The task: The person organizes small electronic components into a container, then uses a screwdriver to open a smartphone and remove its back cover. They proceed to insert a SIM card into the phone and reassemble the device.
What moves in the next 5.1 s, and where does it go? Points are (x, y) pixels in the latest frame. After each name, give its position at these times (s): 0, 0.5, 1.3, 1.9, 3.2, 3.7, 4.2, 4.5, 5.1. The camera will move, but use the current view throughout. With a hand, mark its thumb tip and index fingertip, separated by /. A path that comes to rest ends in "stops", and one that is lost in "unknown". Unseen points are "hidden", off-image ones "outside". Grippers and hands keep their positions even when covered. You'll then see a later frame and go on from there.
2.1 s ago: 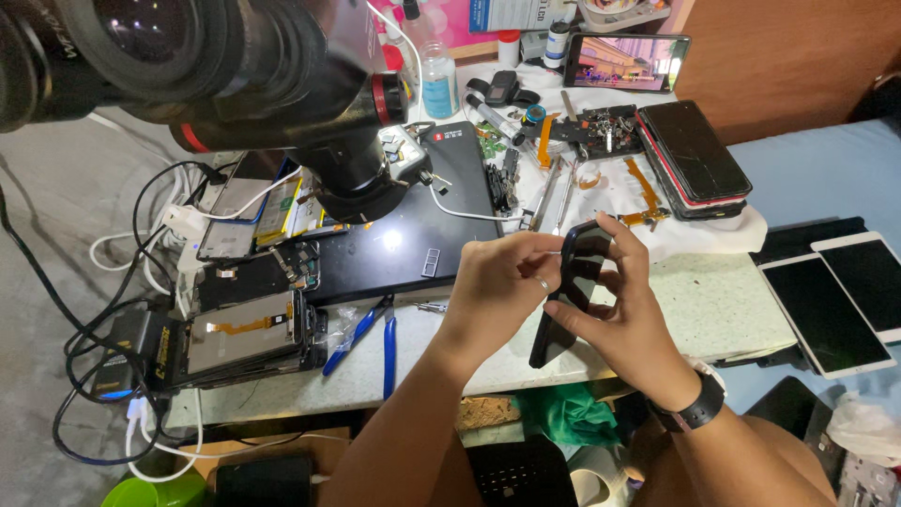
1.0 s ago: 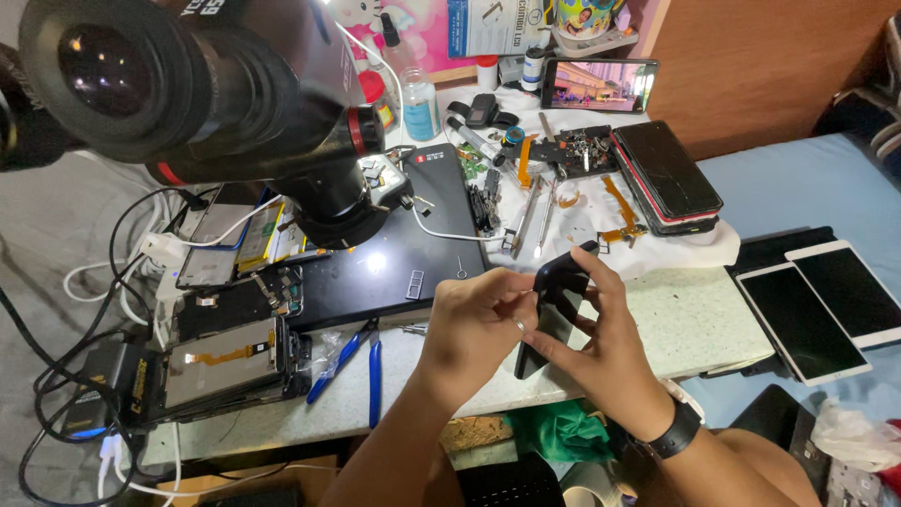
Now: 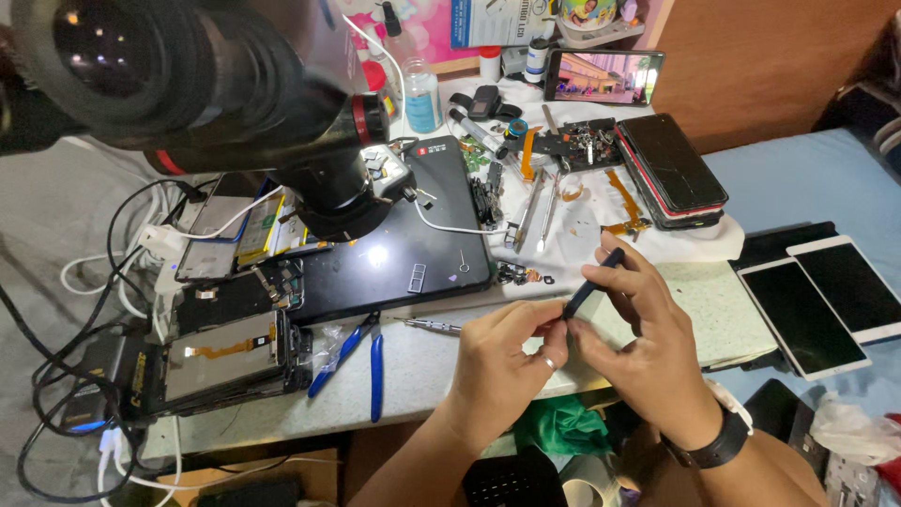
dark blue smartphone with black screen: (586, 293) (594, 299) (596, 293) (594, 295) (569, 274) stops
left hand: (561, 329)/(559, 302) (567, 332)/(575, 303) (567, 328)/(573, 292) (565, 327)/(575, 294) (539, 339)/(548, 304) (552, 340)/(558, 305) (552, 333)/(557, 305) (545, 321)/(553, 296) (557, 317)/(560, 299)
right hand: (576, 326)/(590, 267) (583, 337)/(600, 276) (581, 327)/(603, 269) (577, 328)/(602, 269) (559, 342)/(586, 240) (568, 332)/(598, 236) (559, 323)/(599, 231) (563, 319)/(592, 232) (569, 316)/(598, 230)

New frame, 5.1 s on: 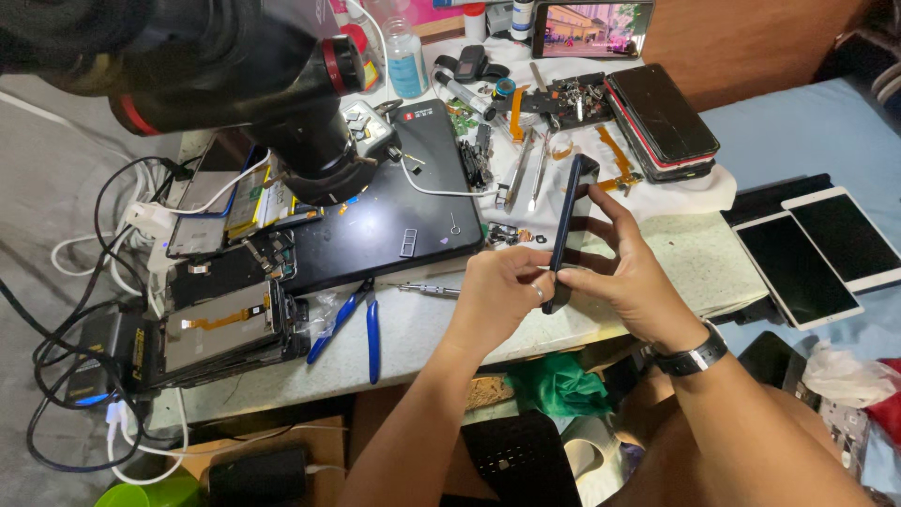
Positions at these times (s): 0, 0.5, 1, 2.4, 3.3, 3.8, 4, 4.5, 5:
left hand: (553, 278)/(556, 261) (561, 285)/(561, 264) (569, 288)/(565, 267) (569, 288)/(567, 267) (559, 286)/(558, 273) (548, 295)/(552, 232) (548, 298)/(550, 233) (564, 315)/(550, 244) (552, 293)/(546, 228)
right hand: (565, 276)/(592, 189) (573, 275)/(599, 191) (573, 275)/(594, 189) (575, 277)/(593, 191) (564, 281)/(596, 188) (563, 290)/(593, 193) (559, 296)/(588, 196) (559, 297)/(599, 195) (565, 289)/(606, 191)

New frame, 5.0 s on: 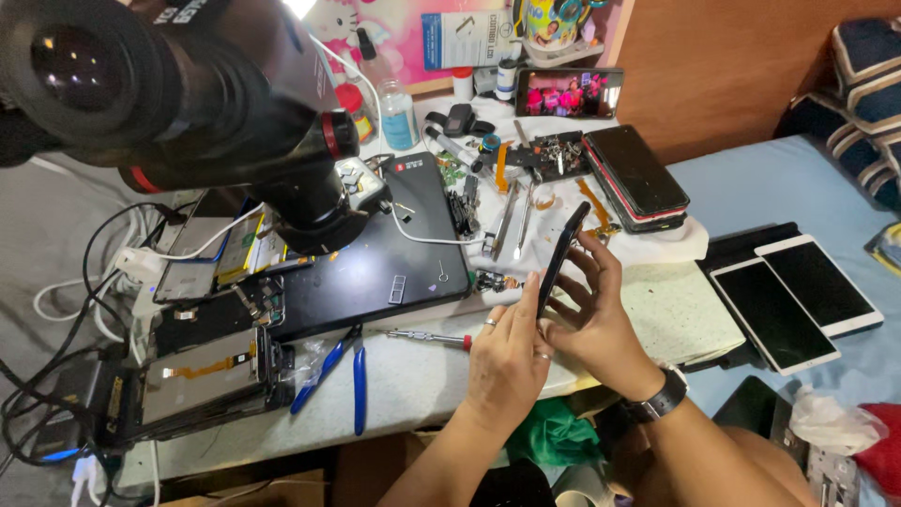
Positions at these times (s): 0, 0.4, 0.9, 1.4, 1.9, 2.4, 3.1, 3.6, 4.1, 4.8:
left hand: (534, 333)/(527, 271) (537, 329)/(512, 266) (540, 327)/(516, 267) (542, 338)/(539, 273) (546, 331)/(543, 274) (547, 329)/(549, 277) (549, 335)/(552, 282) (551, 327)/(550, 280) (553, 319)/(551, 269) (549, 307)/(549, 269)
right hand: (547, 330)/(583, 236) (546, 326)/(581, 233) (547, 318)/(586, 232) (544, 324)/(605, 222) (548, 327)/(592, 229) (552, 323)/(594, 230) (552, 321)/(593, 235) (557, 314)/(588, 234) (558, 311)/(589, 236) (558, 303)/(587, 237)

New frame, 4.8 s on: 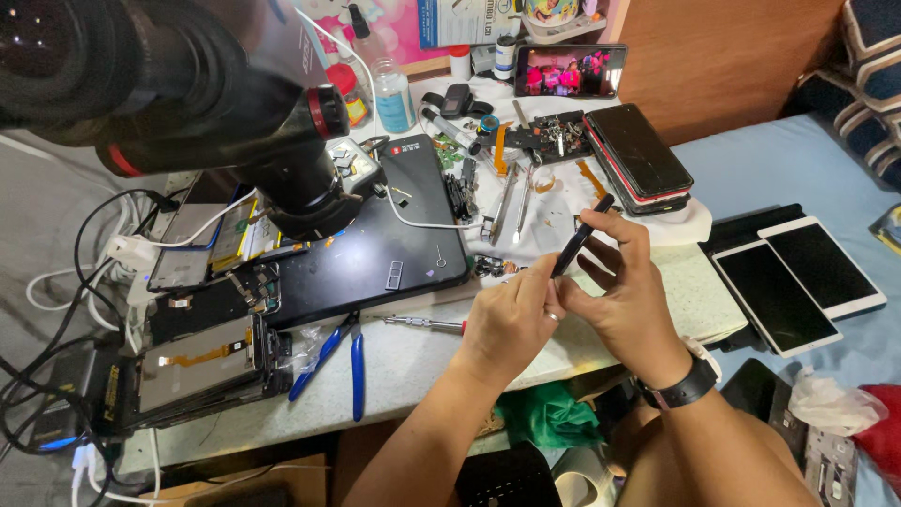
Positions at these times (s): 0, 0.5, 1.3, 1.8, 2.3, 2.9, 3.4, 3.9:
dark blue smartphone with black screen: (577, 242) (577, 242) (577, 244) (566, 245) (587, 244) (601, 256) stops
left hand: (552, 292)/(552, 253) (557, 297)/(560, 240) (555, 295)/(551, 243) (542, 276)/(544, 231) (569, 304)/(563, 246) (576, 315)/(572, 256) (575, 306)/(572, 258) (566, 294)/(567, 257)
right hand: (562, 287)/(592, 219) (563, 282)/(586, 222) (560, 278)/(577, 236) (559, 291)/(564, 230) (581, 279)/(580, 239) (590, 295)/(589, 248) (588, 289)/(592, 243) (580, 289)/(587, 241)

